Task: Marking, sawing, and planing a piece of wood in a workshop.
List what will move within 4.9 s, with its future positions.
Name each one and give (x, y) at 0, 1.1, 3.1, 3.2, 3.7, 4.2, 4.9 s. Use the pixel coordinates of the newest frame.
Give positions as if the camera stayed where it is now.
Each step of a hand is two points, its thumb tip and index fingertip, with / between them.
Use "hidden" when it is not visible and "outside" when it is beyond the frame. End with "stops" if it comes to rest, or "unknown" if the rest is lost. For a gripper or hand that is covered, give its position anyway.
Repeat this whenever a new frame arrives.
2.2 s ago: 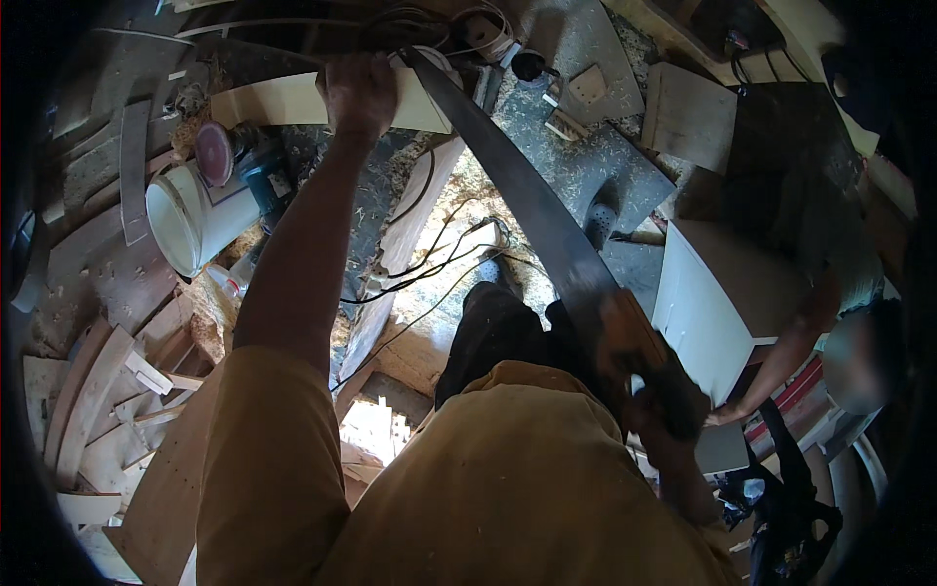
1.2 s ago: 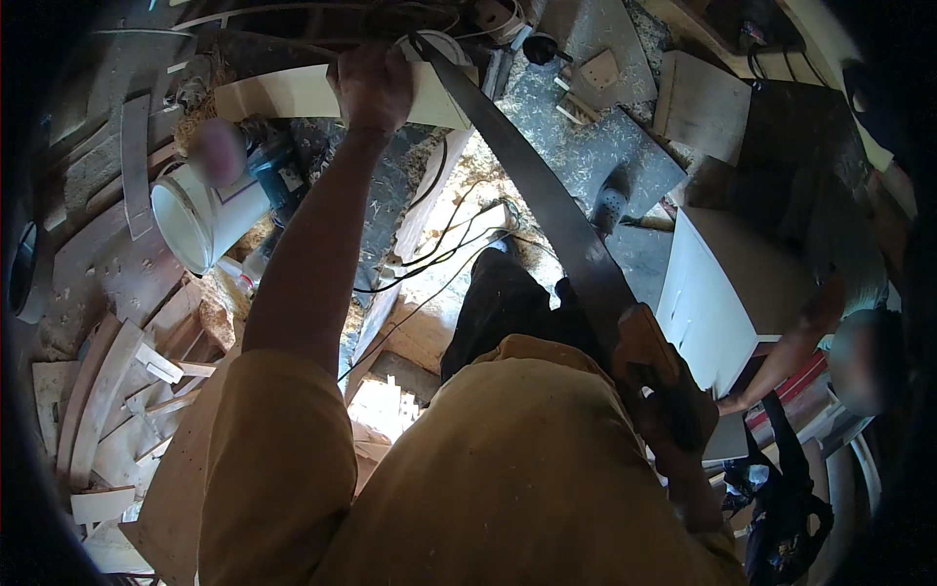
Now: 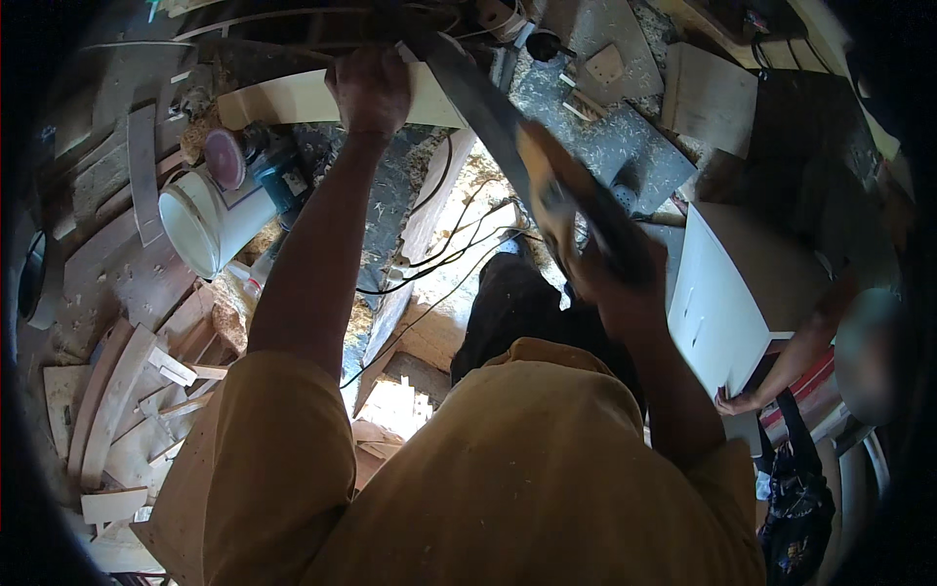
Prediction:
hand saw with orange and black handle: (512, 139) (496, 117) (503, 137) (568, 230) (575, 248) (579, 246) (509, 135)
right hand: (576, 272)/(587, 222) (569, 252)/(573, 214) (562, 247)/(560, 226) (615, 336)/(626, 326) (612, 360)/(622, 328) (611, 352)/(627, 321) (558, 247)/(559, 212)

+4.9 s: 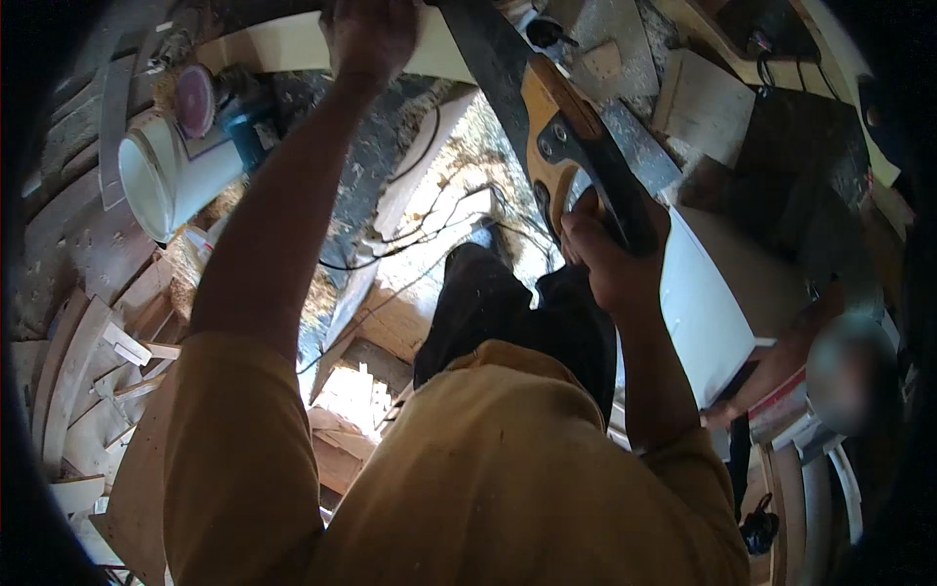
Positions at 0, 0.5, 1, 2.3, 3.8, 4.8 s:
hand saw with orange and black handle: (524, 95) (517, 75) (534, 142) (554, 244) (528, 118) (509, 207)
pale wooden plank: (315, 41) (313, 42) (311, 44) (305, 43) (346, 35) (321, 40)
left hand: outside outside outside (382, 3)/(374, 1) (383, 5)/(377, 12) (372, 1)/(366, 10)
right hand: (568, 225)/(569, 187) (566, 195)/(578, 190) (581, 285)/(584, 257) (604, 349)/(615, 329) (564, 272)/(576, 186) (567, 328)/(581, 273)

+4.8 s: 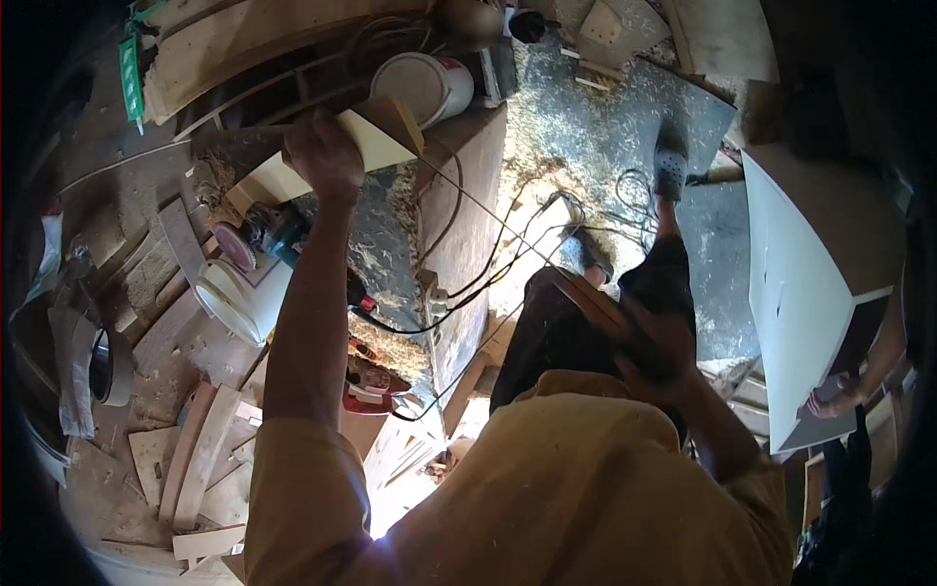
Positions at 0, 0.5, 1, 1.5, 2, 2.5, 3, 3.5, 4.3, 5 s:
hand saw with orange and black handle: (527, 246) (537, 255) (513, 225) (473, 182) (594, 185) (617, 193) (640, 179) (607, 256) (561, 262) (471, 216)
pale wooden plank: (307, 158) (305, 158) (310, 154) (311, 154) (309, 171) (308, 157) (302, 173) (301, 169) (308, 172) (287, 177)
left hand: (325, 109)/(332, 111) (322, 111)/(327, 112) (325, 108)/(323, 111) (330, 101)/(335, 98) (360, 135)/(324, 126) (375, 124)/(330, 118) (400, 153)/(357, 122) (384, 153)/(361, 113) (391, 167)/(369, 134) (370, 153)/(348, 133)
right hand: (620, 353)/(617, 296) (619, 343)/(613, 295) (616, 349)/(609, 289) (595, 313)/(574, 229) (685, 341)/(694, 309) (700, 370)/(715, 311) (730, 369)/(751, 318) (674, 387)/(694, 335) (630, 383)/(639, 328) (575, 336)/(562, 279)

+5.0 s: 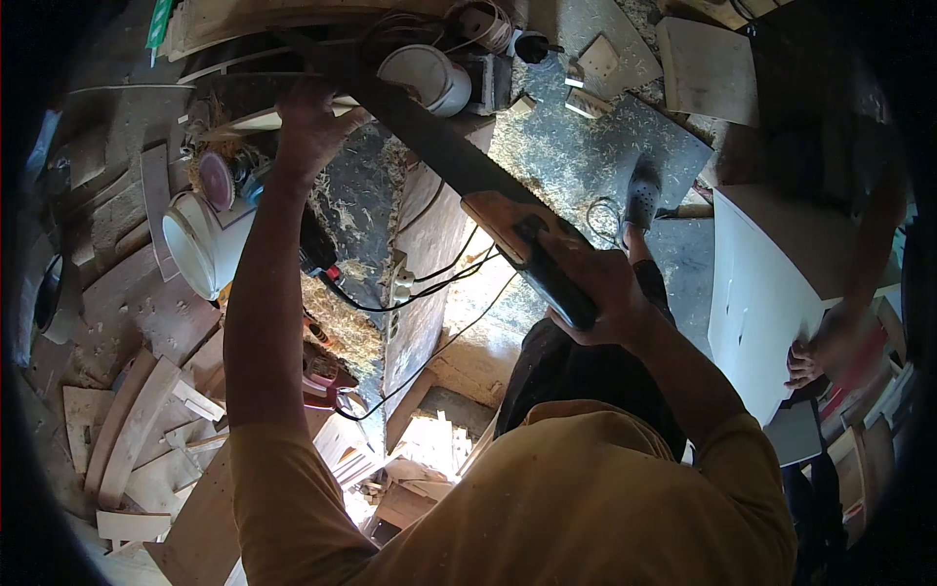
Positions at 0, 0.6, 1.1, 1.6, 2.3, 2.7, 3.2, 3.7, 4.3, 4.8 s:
hand saw with orange and black handle: (461, 168) (456, 153) (510, 114) (356, 85) (397, 163) hidden hidden hidden hidden hidden
pale wooden plank: (286, 117) (284, 119) (308, 115) (139, 127) (154, 483) (257, 510) (341, 514) (398, 523) (380, 479) (394, 441)
left hand: (370, 112)/(354, 89) (374, 113)/(356, 86) (360, 118)/(336, 98) (165, 157)/(123, 157) (126, 483)/(105, 456) (214, 494)/(199, 492) (265, 515)/(255, 498) (332, 525)/(330, 514) (439, 488)/(439, 478) (379, 454)/(389, 444)
right hand: (551, 306)/(545, 236) (565, 287)/(544, 209) (596, 228)/(586, 150) (479, 168)/(435, 115) (419, 208)/(387, 194) (219, 526)/(182, 521) (262, 531)/(243, 521) (339, 531)/(319, 522) (318, 473)/(306, 465) (387, 418)/(386, 410)

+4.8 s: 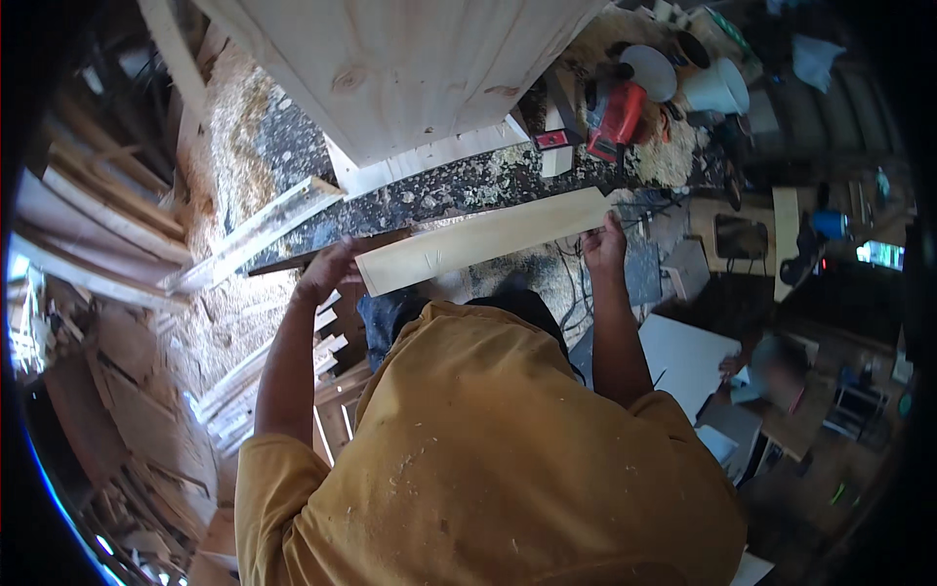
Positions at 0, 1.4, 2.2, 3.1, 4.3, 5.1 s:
pale wooden plank: (483, 239) (410, 164) (421, 157) (430, 153) (428, 153) (406, 163)
left hand: (348, 238)/(363, 244) (309, 199)/(303, 191) (317, 194)/(304, 188) (352, 176)/(345, 170) (370, 186)/(356, 196) (403, 175)/(408, 183)
right hand: (611, 212)/(604, 205) (512, 150)/(512, 149) (504, 142)/(502, 148) (513, 134)/(519, 133) (510, 137)/(523, 129) (515, 137)/(528, 128)

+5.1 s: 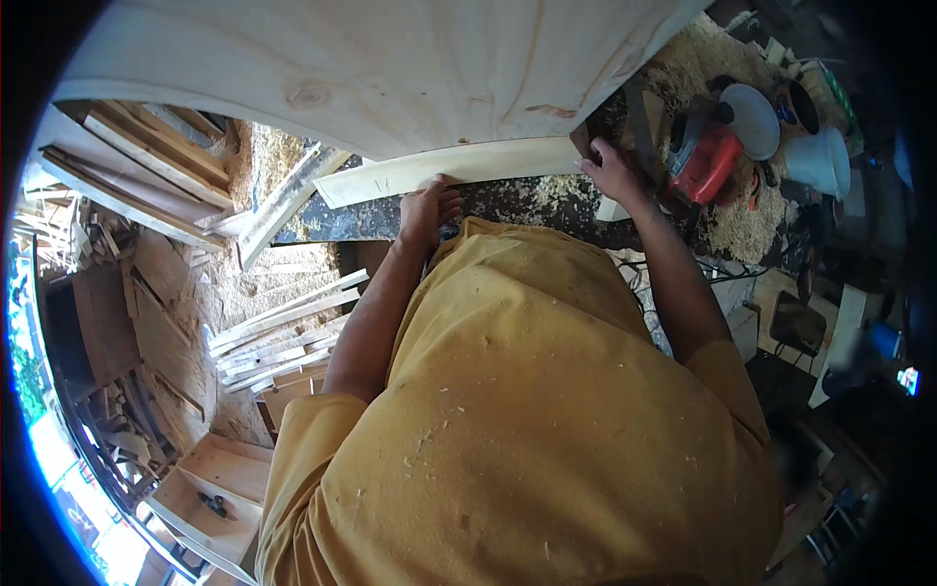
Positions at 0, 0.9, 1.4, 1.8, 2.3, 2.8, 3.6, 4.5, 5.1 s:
pale wooden plank: (447, 166) (448, 164) (450, 162) (449, 165) (449, 164) (450, 164) (458, 162) (464, 160) (472, 205)
left hand: (441, 178)/(447, 187) (442, 174)/(449, 190) (438, 174)/(447, 191) (434, 175)/(445, 186) (462, 168)/(472, 176) (459, 168)/(469, 175) (387, 178)/(370, 160) (396, 166)/(381, 162) (387, 215)/(374, 239)
right hand: (578, 160)/(596, 153) (570, 151)/(589, 143) (570, 155)/(587, 135) (567, 148)/(586, 136) (576, 166)/(589, 141) (575, 172)/(586, 142) (571, 173)/(588, 144) (576, 175)/(593, 155) (592, 199)/(604, 177)

